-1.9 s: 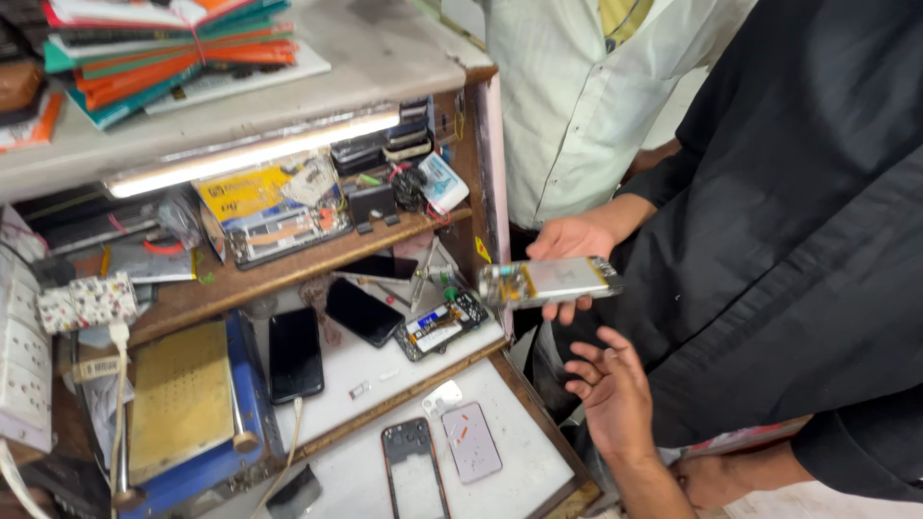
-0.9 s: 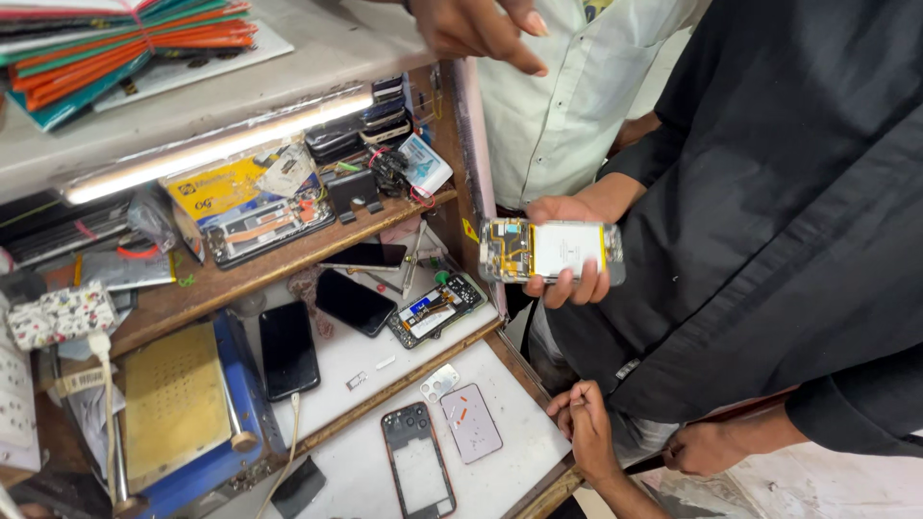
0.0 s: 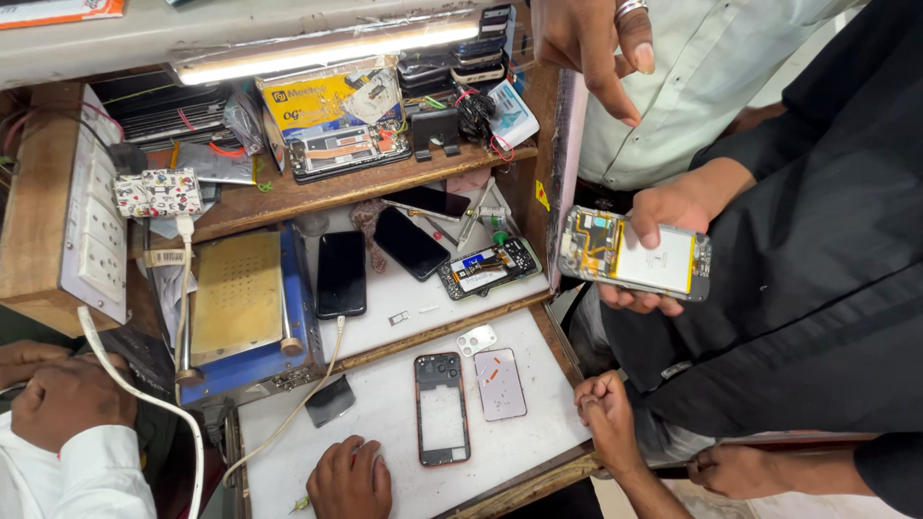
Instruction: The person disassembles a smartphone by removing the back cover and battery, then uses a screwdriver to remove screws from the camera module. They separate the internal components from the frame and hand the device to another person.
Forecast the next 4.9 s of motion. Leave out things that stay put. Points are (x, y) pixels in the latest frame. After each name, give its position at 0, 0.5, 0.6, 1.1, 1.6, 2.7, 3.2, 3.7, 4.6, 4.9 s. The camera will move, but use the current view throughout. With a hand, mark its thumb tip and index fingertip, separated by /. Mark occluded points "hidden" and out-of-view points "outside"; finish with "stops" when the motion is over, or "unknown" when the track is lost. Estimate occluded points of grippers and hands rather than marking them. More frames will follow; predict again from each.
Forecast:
orange-edged phone midframe: (441, 408) (441, 408) (441, 408) (441, 408) (441, 408) (441, 408) (441, 408) (442, 392) (501, 386) (507, 376)
left hand: (377, 465)/(372, 444) (376, 462)/(371, 440) (374, 460)/(370, 438) (377, 464)/(372, 446) (387, 467)/(377, 447) (481, 309)/(479, 268) (485, 306)/(480, 258) (475, 430)/(435, 385) (479, 402)/(473, 405) (480, 397)/(465, 392)
right hand: (589, 398)/(599, 396) (578, 413)/(588, 404) (575, 412)/(584, 402) (585, 409)/(588, 394) (602, 415)/(598, 395) (597, 413)/(601, 391) (589, 410)/(591, 396) (588, 413)/(587, 397) (560, 397)/(559, 390) (552, 402)/(551, 383)

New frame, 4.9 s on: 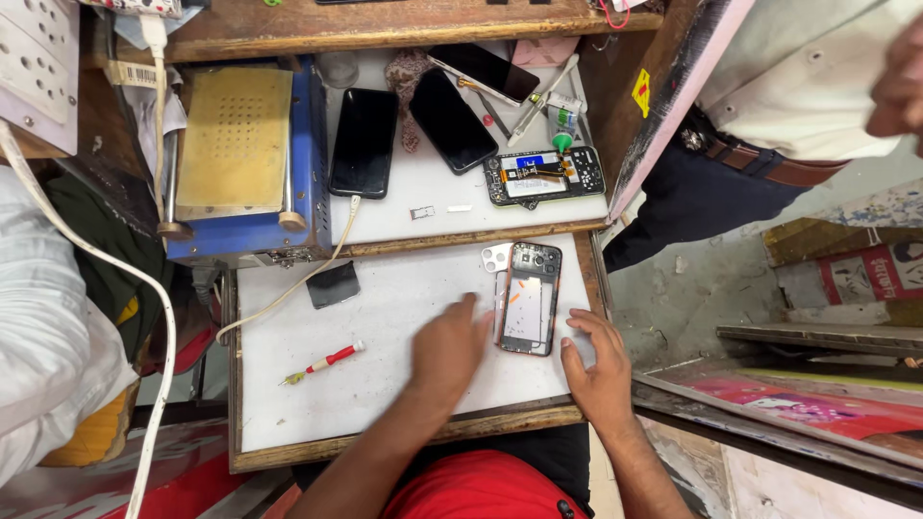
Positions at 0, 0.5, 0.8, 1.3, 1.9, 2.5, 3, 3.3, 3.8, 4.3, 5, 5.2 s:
open black phone chassis with blue label: (542, 176) (542, 176) (542, 176) (559, 163) (536, 206) (318, 343) (306, 344) (309, 349) (408, 393) (403, 377) stops
blue phone motherboard: hidden hidden hidden hidden hidden hidden hidden hidden (318, 353) (318, 353) (297, 326) (288, 331)
small red screwdriver: (325, 363) (377, 314) (370, 229) (360, 105) stops
left hand: (490, 316)/(473, 305) (376, 329)/(368, 320) (424, 117)/(410, 112) (525, 212)/(552, 151) (509, 248)/(523, 183) (315, 389)/(289, 332) (310, 394)/(282, 338) (309, 395)/(280, 347) (400, 441)/(381, 390) (331, 379)/(313, 342) (294, 339)/(289, 323) (292, 343)/(278, 314)
right hand: (569, 341)/(575, 323) (568, 341)/(568, 334) (574, 335)/(576, 330) (580, 333)/(582, 322) (583, 334)/(583, 325) (577, 333)/(575, 323) (576, 329)/(575, 318) (578, 329)/(577, 320) (578, 347)/(582, 342) (504, 385)/(496, 382) (428, 407)/(453, 409) (429, 401)/(454, 408)

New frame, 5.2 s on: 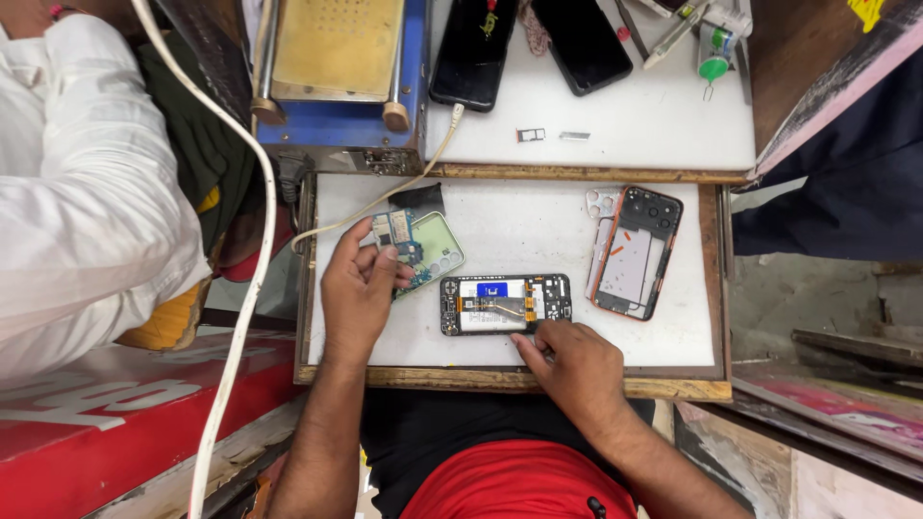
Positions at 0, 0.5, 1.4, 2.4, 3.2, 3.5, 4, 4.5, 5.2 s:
open black phone chassis with blue label: (505, 304) (505, 304) (518, 290) (502, 284) stops
blue phone motherboard: (394, 235) (541, 304) (600, 327) (590, 329) stops
white toothbrush: (675, 33) (675, 33) (675, 33) (675, 33) (675, 33) (675, 33) (703, 7) outside outside
small silver strip: (574, 136) (574, 136) (574, 136) (574, 136) (489, 136) hidden hidden hidden hidden
left hand: (394, 249)/(381, 215) (523, 334)/(527, 315) (511, 327)/(522, 267) (637, 213)/(640, 209) (473, 145)/(465, 144) (394, 140)/(381, 128) (676, 66)/(691, 52) (596, 33)/(593, 20) (513, 12)/outside
right hand: (519, 338)/(545, 350) (575, 281)/(524, 262) (633, 306)/(605, 300) (612, 303)/(583, 306) (611, 305)/(585, 309) (608, 309)/(579, 313) (615, 305)/(585, 305) stops

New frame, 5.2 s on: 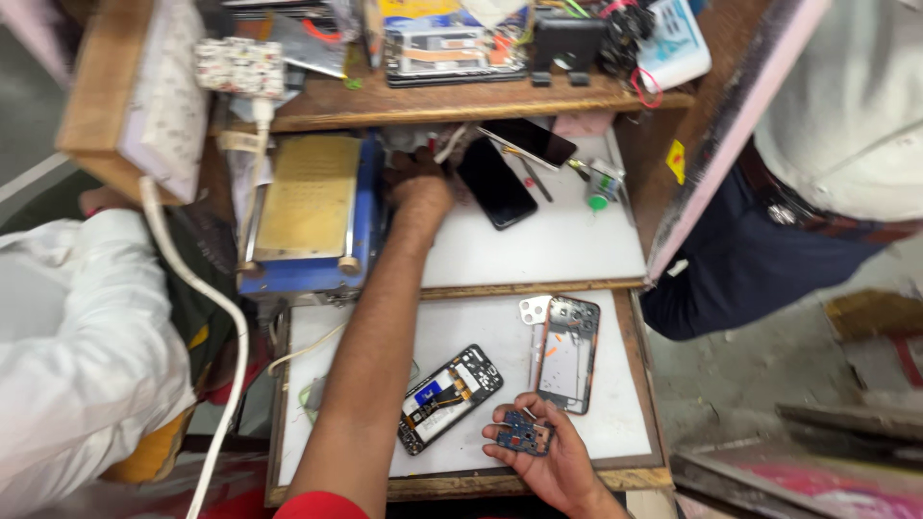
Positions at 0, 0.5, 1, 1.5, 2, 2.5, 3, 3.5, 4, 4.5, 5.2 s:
white toothbrush: (450, 146) (432, 155) (419, 198) (450, 137) (487, 167) (534, 205) (420, 187) (381, 216) (381, 218) (476, 208) (519, 419)
left hand: (440, 180)/(420, 155) (419, 195)/(408, 186) (402, 249)/(404, 235) (444, 164)/(442, 170) (443, 102)/(437, 98) (506, 206)/(508, 171) (417, 210)/(415, 156) (485, 163)/(482, 163) (489, 177)/(480, 185) (471, 218)/(477, 201) (499, 467)/(524, 421)
right hand: (547, 400)/(520, 407) (556, 394)/(523, 399) (551, 396)/(519, 405) (554, 394)/(523, 402) (554, 393)/(533, 403) (554, 402)/(527, 397) (552, 401)/(522, 401) (552, 403)/(524, 404) (559, 404)/(528, 405) (560, 407)/(538, 394) (564, 387)/(539, 380)

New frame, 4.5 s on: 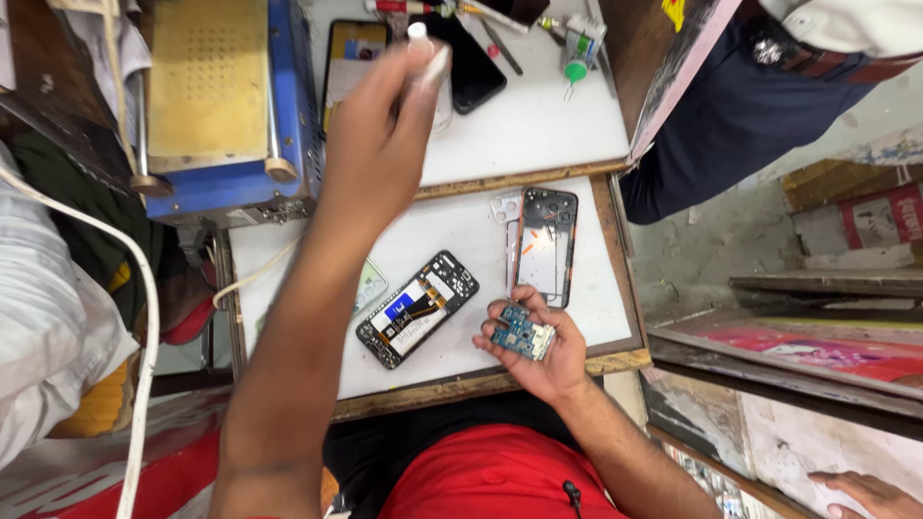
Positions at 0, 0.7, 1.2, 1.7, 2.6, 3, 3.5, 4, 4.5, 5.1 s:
blue phone motherboard: (522, 333) (515, 325) (504, 322) (505, 313) (494, 310) (497, 310) (508, 307) (514, 304) (502, 316) (517, 312)
white toothbrush: (431, 69) (509, 326) (513, 310) (515, 302) (501, 299) (501, 315) (496, 331) (503, 309) (498, 293) (479, 302)
left hand: (426, 86)/(432, 62) (483, 373)/(507, 326) (493, 371)/(507, 316) (494, 365)/(508, 305) (488, 370)/(496, 316) (495, 371)/(499, 318) (485, 386)/(498, 328) (484, 367)/(494, 318) (479, 356)/(488, 304) (460, 361)/(476, 321)
right hand: (542, 307)/(518, 296) (548, 287)/(521, 282) (552, 278)/(518, 271) (551, 266)/(518, 260) (539, 271)/(505, 268) (537, 262)/(501, 260) (544, 261)/(509, 254) (546, 262)/(522, 243) (535, 276)/(504, 262) (548, 264)/(521, 256)

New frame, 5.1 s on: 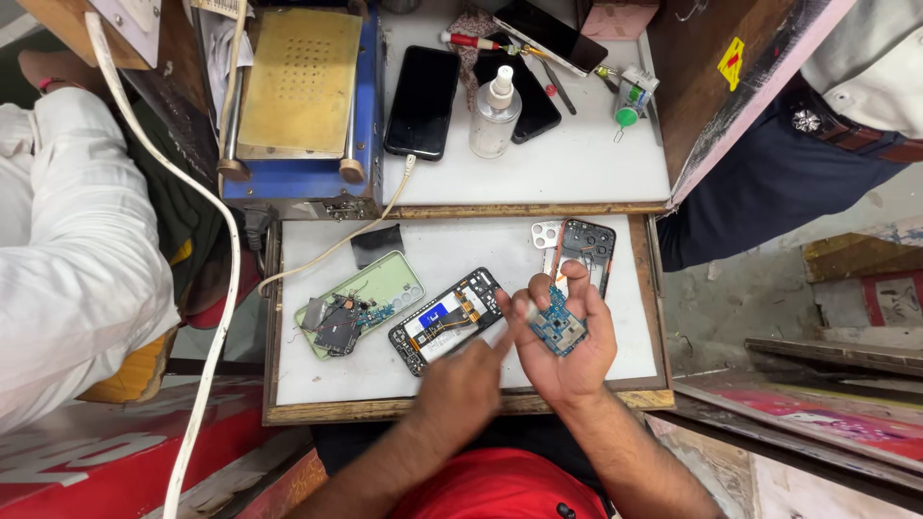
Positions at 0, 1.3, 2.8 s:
blue phone motherboard: (557, 324) (549, 318) (541, 310)
white toothbrush: (516, 313) (540, 316) (486, 310)
left hand: (492, 369)/(512, 331) (514, 378)/(523, 363) (520, 341)/(490, 294)

